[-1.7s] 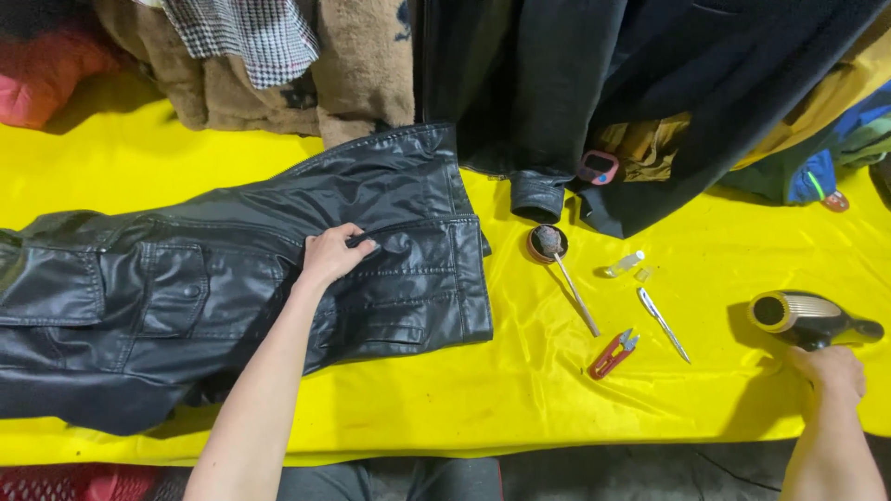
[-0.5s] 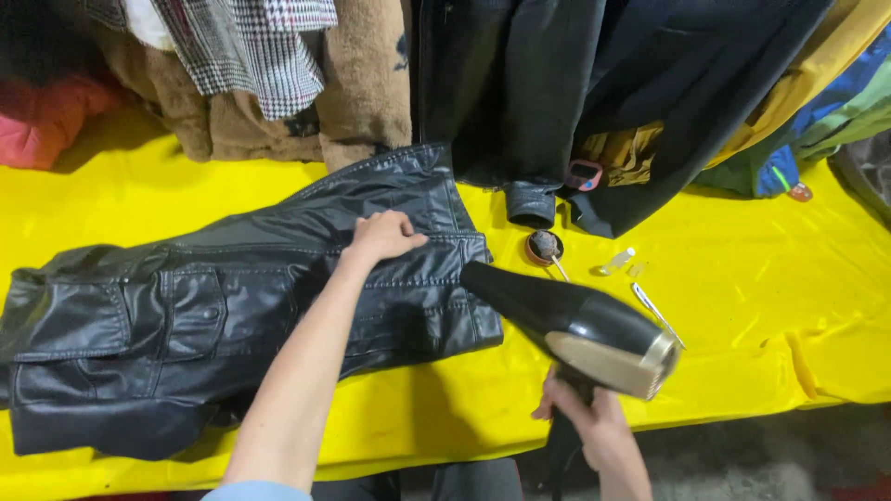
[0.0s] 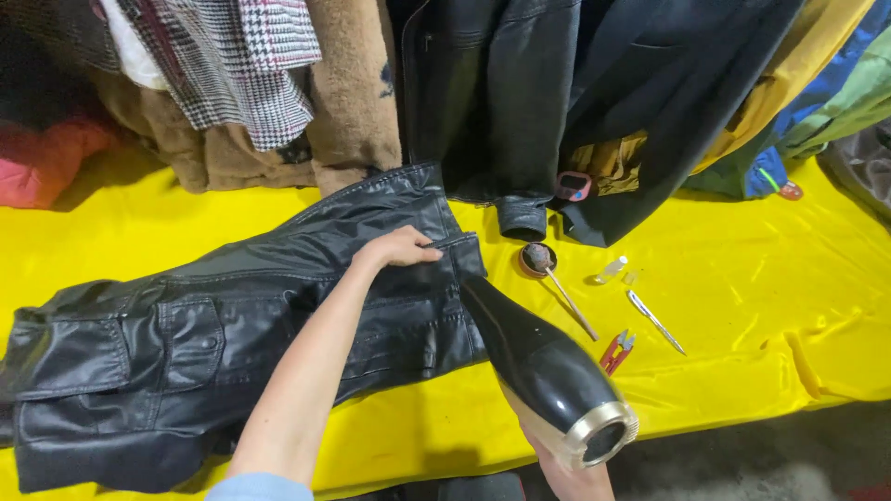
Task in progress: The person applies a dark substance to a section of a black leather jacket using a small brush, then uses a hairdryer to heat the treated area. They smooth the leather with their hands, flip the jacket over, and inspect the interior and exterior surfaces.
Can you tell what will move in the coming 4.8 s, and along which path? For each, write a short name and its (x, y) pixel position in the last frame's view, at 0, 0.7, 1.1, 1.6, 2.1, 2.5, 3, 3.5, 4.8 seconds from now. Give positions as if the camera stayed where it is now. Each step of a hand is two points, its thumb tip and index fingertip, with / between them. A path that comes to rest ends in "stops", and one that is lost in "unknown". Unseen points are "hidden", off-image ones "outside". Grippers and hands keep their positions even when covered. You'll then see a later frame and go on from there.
black and gold hairdryer: (550, 373) (554, 383) (547, 375) (546, 378) (555, 378) (555, 373) (522, 359) (522, 356) (549, 355)
left hand: (443, 252)/(433, 263) (438, 245)/(434, 250) (437, 241)/(433, 246) (433, 233)/(428, 237) (406, 270)/(392, 270) (398, 244)/(399, 247) (360, 222)/(329, 230) (342, 218)/(333, 211) (398, 239)/(401, 231)
right hand: (545, 401)/(553, 406) (529, 421)/(556, 376) (521, 427)/(558, 381) (563, 393)/(575, 377) (539, 424)/(560, 375) (540, 414)/(562, 367) (505, 406)/(515, 373) (511, 407)/(523, 353) (530, 405)/(558, 360)

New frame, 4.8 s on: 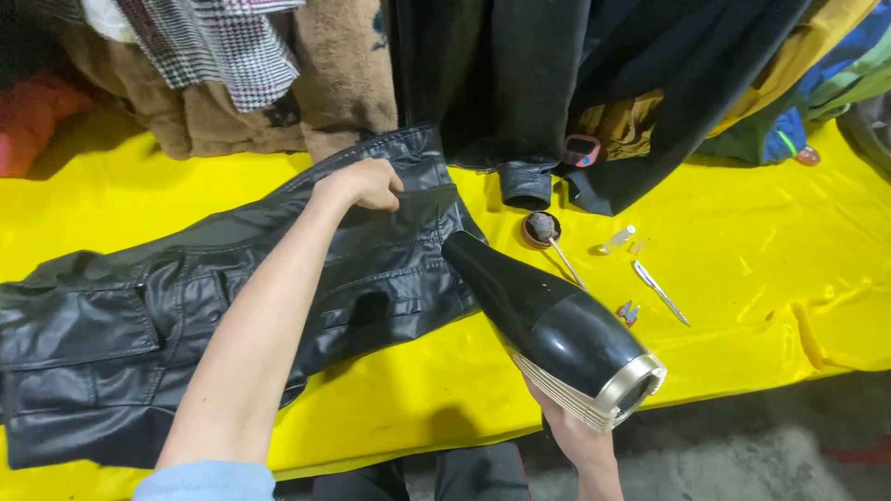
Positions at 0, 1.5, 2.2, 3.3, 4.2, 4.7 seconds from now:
black and gold hairdryer: (554, 327) (570, 317) (560, 317) (529, 326) (592, 310) (571, 309)
black leather jacket: (237, 306) (230, 303) (243, 302) (256, 305) (248, 310) (239, 309)
left hand: (397, 207)/(400, 199) (372, 171)/(399, 161) (336, 212)/(334, 203) (365, 196)/(370, 182) (433, 183)/(433, 165) (426, 177)/(427, 166)
right hand: (534, 378)/(563, 331) (534, 366)/(572, 316) (523, 366)/(547, 328) (511, 385)/(538, 329) (560, 357)/(567, 338) (542, 369)/(547, 340)

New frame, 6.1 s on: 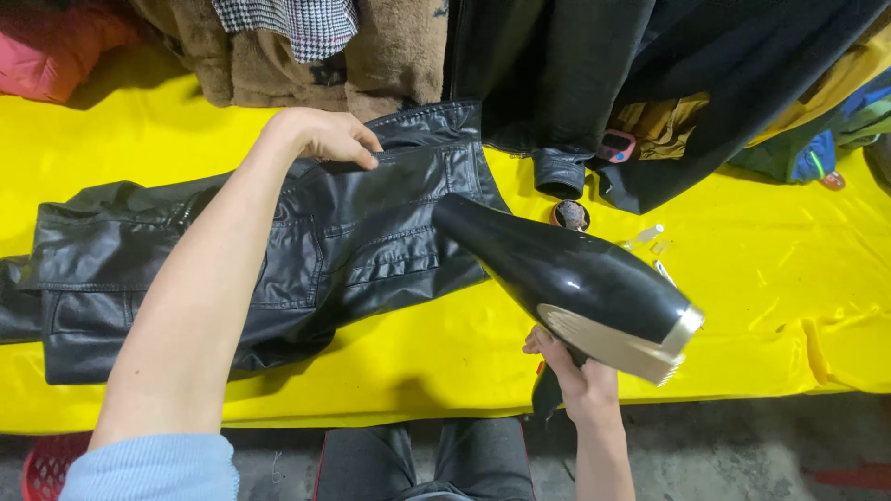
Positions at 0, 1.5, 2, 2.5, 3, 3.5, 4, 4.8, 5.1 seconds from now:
black and gold hairdryer: (578, 285) (584, 287) (596, 283) (592, 289) (553, 288) (566, 286) (568, 271) (573, 278) (557, 283)
left hand: (378, 164)/(382, 154) (419, 152)/(438, 144) (440, 160)/(436, 143) (420, 164)/(430, 142) (366, 182)/(366, 162) (381, 168)/(372, 167) (388, 172)/(385, 160) (411, 152)/(426, 150) (404, 150)/(415, 144)
right hand: (537, 332)/(545, 313) (554, 332)/(567, 315) (563, 328)/(572, 312) (552, 331)/(570, 312) (524, 341)/(528, 321) (530, 333)/(545, 310) (536, 317)/(554, 292) (548, 325)/(553, 307) (531, 338)/(535, 318)

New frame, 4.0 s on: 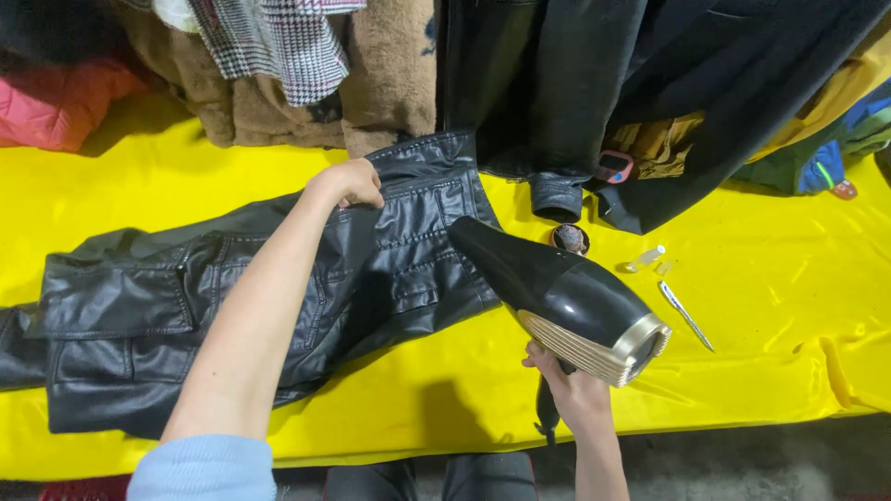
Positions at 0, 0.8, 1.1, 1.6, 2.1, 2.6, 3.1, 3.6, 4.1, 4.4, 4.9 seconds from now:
black and gold hairdryer: (564, 296) (568, 304) (552, 310) (527, 321) (526, 314) (552, 299) (579, 304) (591, 299) (557, 307) (534, 313) (503, 319)
left hand: (382, 203)/(379, 191) (403, 183)/(417, 180) (394, 183)/(406, 176) (357, 216)/(360, 196) (347, 208)/(360, 201) (363, 199)/(363, 201) (399, 205)/(392, 201) (415, 192)/(426, 184) (400, 182)/(412, 176) (371, 213)/(386, 183) (348, 210)/(352, 201)
right hand: (532, 345)/(551, 318) (544, 354)/(550, 335) (528, 368)/(532, 346) (505, 376)/(505, 360) (500, 367)/(512, 344) (522, 346)/(534, 327) (550, 350)/(591, 313) (568, 349)/(573, 329) (538, 363)/(535, 350) (520, 366)/(518, 353) (493, 376)/(489, 364)

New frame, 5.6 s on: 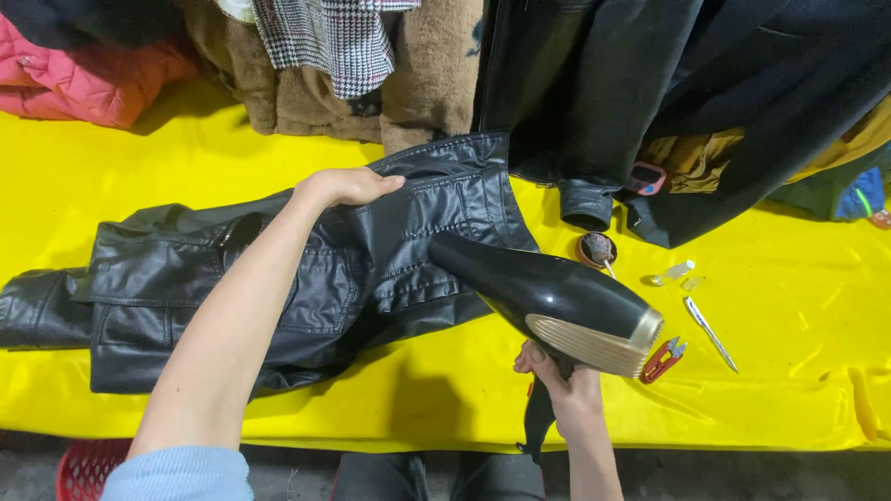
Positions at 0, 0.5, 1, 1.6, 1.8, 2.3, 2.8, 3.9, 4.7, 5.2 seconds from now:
black and gold hairdryer: (550, 299) (598, 291) (568, 307) (566, 314) (580, 317) (590, 310) (591, 308) (573, 312) (583, 309) (601, 311)
left hand: (406, 178)/(387, 182) (433, 197)/(419, 173) (409, 207)/(404, 187) (382, 198)/(394, 175) (388, 206)/(401, 189) (349, 212)/(360, 191) (411, 185)/(417, 177) (384, 226)/(390, 218) (384, 209)/(386, 190) (442, 202)/(433, 174)
right hand: (528, 347)/(533, 333) (573, 336)/(582, 320) (552, 355)/(545, 346) (551, 371)/(541, 361) (561, 372)/(554, 352) (566, 365)/(562, 348) (569, 357)/(565, 345) (548, 366)/(549, 348) (553, 360)/(560, 340) (572, 355)/(586, 336)

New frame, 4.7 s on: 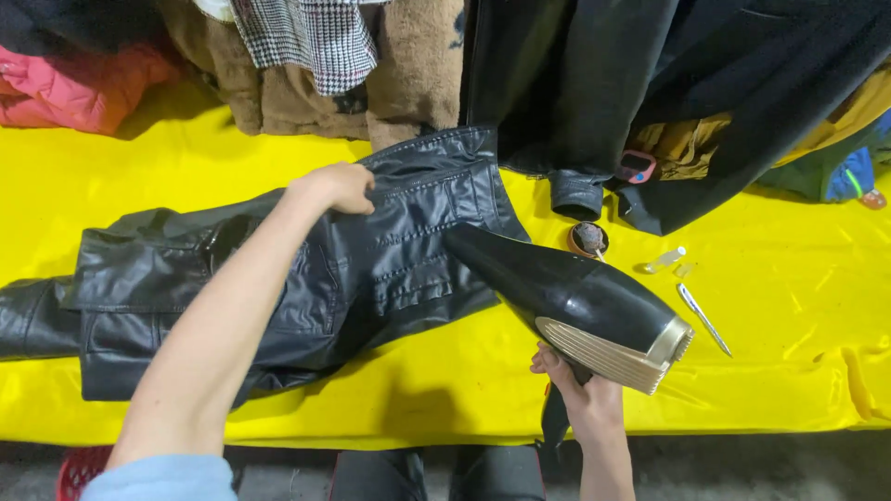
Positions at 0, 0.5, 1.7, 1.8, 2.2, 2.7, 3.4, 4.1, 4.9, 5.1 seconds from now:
black and gold hairdryer: (574, 301) (592, 302) (553, 316) (544, 317) (562, 313) (552, 311) (539, 303) (585, 301) (549, 309) (534, 310)
left hand: (372, 207)/(373, 188) (432, 198)/(422, 170) (417, 172)/(435, 167) (417, 172)/(436, 165) (413, 173)/(434, 172) (396, 180)/(421, 174) (357, 197)/(361, 194) (379, 192)/(395, 171) (371, 189)/(382, 184) (376, 187)/(384, 184)
right hand: (545, 352)/(552, 332) (564, 347)/(578, 328) (538, 371)/(533, 354) (529, 371)/(525, 352) (532, 362)/(565, 321) (526, 363)/(560, 323) (517, 357)/(519, 339) (558, 353)/(565, 332) (535, 364)/(530, 344) (517, 365)/(516, 345)

